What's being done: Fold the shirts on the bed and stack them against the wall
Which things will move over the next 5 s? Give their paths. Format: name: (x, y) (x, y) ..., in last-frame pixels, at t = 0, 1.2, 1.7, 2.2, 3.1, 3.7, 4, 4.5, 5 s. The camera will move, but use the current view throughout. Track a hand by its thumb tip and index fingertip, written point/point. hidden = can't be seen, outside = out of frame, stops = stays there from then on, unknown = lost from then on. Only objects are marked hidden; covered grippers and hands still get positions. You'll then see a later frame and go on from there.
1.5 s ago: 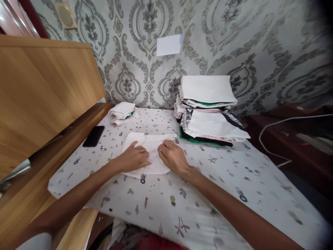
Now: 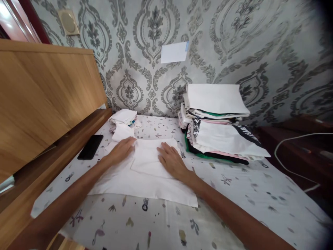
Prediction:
white shirt with small black logo: (143, 169) (143, 169) (142, 170) (146, 184) (143, 187) (141, 188) (139, 188) (142, 192) (146, 188)
left hand: (133, 145)/(136, 140) (126, 140)/(127, 134) (112, 168)/(112, 168) (92, 204)/(98, 196) (127, 151)/(129, 145) (136, 207)/(138, 195) (120, 235)/(122, 242) (133, 212)/(137, 206) (136, 208)/(145, 184)
right hand: (161, 156)/(158, 149) (173, 154)/(169, 149) (186, 204)/(184, 209) (204, 248)/(188, 249) (172, 150)/(172, 143) (152, 237)/(148, 215) outside outside (171, 201)/(167, 179)

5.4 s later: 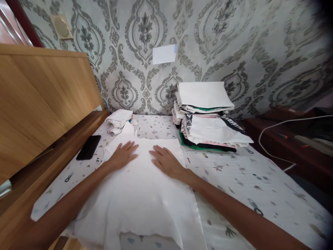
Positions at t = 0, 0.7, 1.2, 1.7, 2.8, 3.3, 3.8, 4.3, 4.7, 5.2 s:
white shirt with small black logo: (143, 182) (141, 180) (142, 186) (144, 188) (144, 188) (145, 188) (143, 187) (143, 187) (145, 185) (141, 185)
left hand: (136, 155)/(137, 146) (127, 127)/(130, 128) (114, 162)/(119, 163) (119, 163)/(122, 164) (128, 162)/(134, 157) (134, 160)/(135, 164) (136, 152)/(140, 148) (135, 154)/(141, 152) (134, 154)/(143, 151) (126, 155)/(119, 146)
right hand: (154, 159)/(151, 152) (169, 140)/(166, 141) (175, 152)/(171, 154) (178, 153)/(173, 152) (180, 153)/(174, 152) (180, 154)/(174, 152) (181, 151)/(177, 144) (185, 148)/(179, 145) (162, 149)/(155, 144) (158, 156)/(162, 146)

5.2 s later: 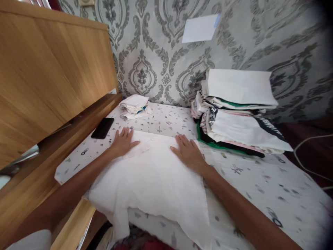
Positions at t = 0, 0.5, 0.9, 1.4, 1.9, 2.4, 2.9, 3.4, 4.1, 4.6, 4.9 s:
white shirt with small black logo: (150, 171) (146, 172) (151, 170) (152, 171) (155, 165) (154, 166) (154, 164) (157, 162) (159, 163) (162, 163) (158, 166)
left hand: (139, 141)/(132, 130) (125, 143)/(125, 132) (122, 238)/(125, 216) (115, 199)/(116, 200) (128, 158)/(126, 157) (118, 162)/(117, 165) (122, 159)/(119, 157) (119, 154)/(112, 160) (119, 155)/(111, 161) (147, 160)/(143, 149) (213, 195)/(205, 194)
right hand: (171, 147)/(176, 137) (191, 176)/(185, 161) outside/(183, 232) (198, 247)/(189, 236) (195, 212)/(199, 227) (203, 219)/(196, 220) (202, 200)/(212, 215) (206, 189)/(208, 199) (210, 202)/(214, 213) (209, 204)/(204, 184) (211, 204)/(207, 179)

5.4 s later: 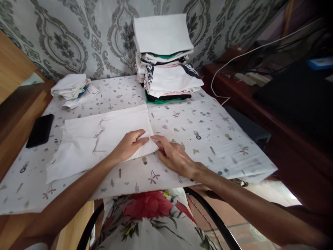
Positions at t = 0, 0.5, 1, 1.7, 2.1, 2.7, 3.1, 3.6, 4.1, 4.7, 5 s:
left hand: (149, 138)/(141, 142) (149, 141)/(148, 138) (146, 162)/(150, 150) (60, 139)/(55, 152) (59, 139)/(66, 139) (69, 141)/(72, 137) (52, 150)/(58, 150) (48, 157)/(51, 151) (50, 153)/(57, 150) (88, 154)/(88, 141) (79, 153)/(79, 138)
right hand: (160, 150)/(150, 137) (164, 155)/(154, 156) (137, 160)/(128, 138) (97, 144)/(101, 146) (94, 143)/(94, 144) (99, 140)/(100, 143) (92, 144)/(92, 141) (96, 158)/(92, 157) (96, 153)/(99, 156) (88, 164)/(83, 146) (90, 167)/(88, 147)

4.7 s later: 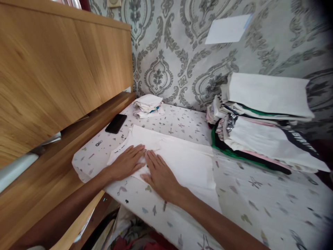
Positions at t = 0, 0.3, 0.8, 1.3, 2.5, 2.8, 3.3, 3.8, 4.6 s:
left hand: (144, 164)/(148, 151) (137, 157)/(140, 144) (115, 161)/(108, 162) (122, 149)/(123, 146) (155, 146)/(158, 138) (155, 146)/(158, 139) (125, 129)/(125, 127) (138, 128)/(138, 125) (205, 152)/(208, 149)
right hand: (142, 173)/(143, 154) (140, 176)/(144, 156) (149, 163)/(145, 156) (153, 161)/(147, 155) (193, 148)/(187, 143) (200, 183)/(194, 169) (188, 177)/(181, 166) (188, 172)/(182, 163) (217, 203)/(224, 217)

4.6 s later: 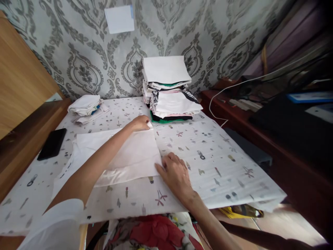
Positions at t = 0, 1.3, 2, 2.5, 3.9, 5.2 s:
white shirt with small black logo: (111, 157) (98, 156) (99, 158) (98, 159) (89, 161) (89, 161)
left hand: (147, 129)/(148, 126) (110, 130)/(111, 127) (100, 129)/(101, 131) (103, 136)/(103, 139) (87, 188)/(85, 187) (103, 167)/(99, 161)
right hand: (159, 163)/(164, 169) (106, 173)/(104, 176) (100, 179)/(100, 179) (113, 142)/(112, 136) (108, 178)/(107, 182) (102, 168)/(108, 170)

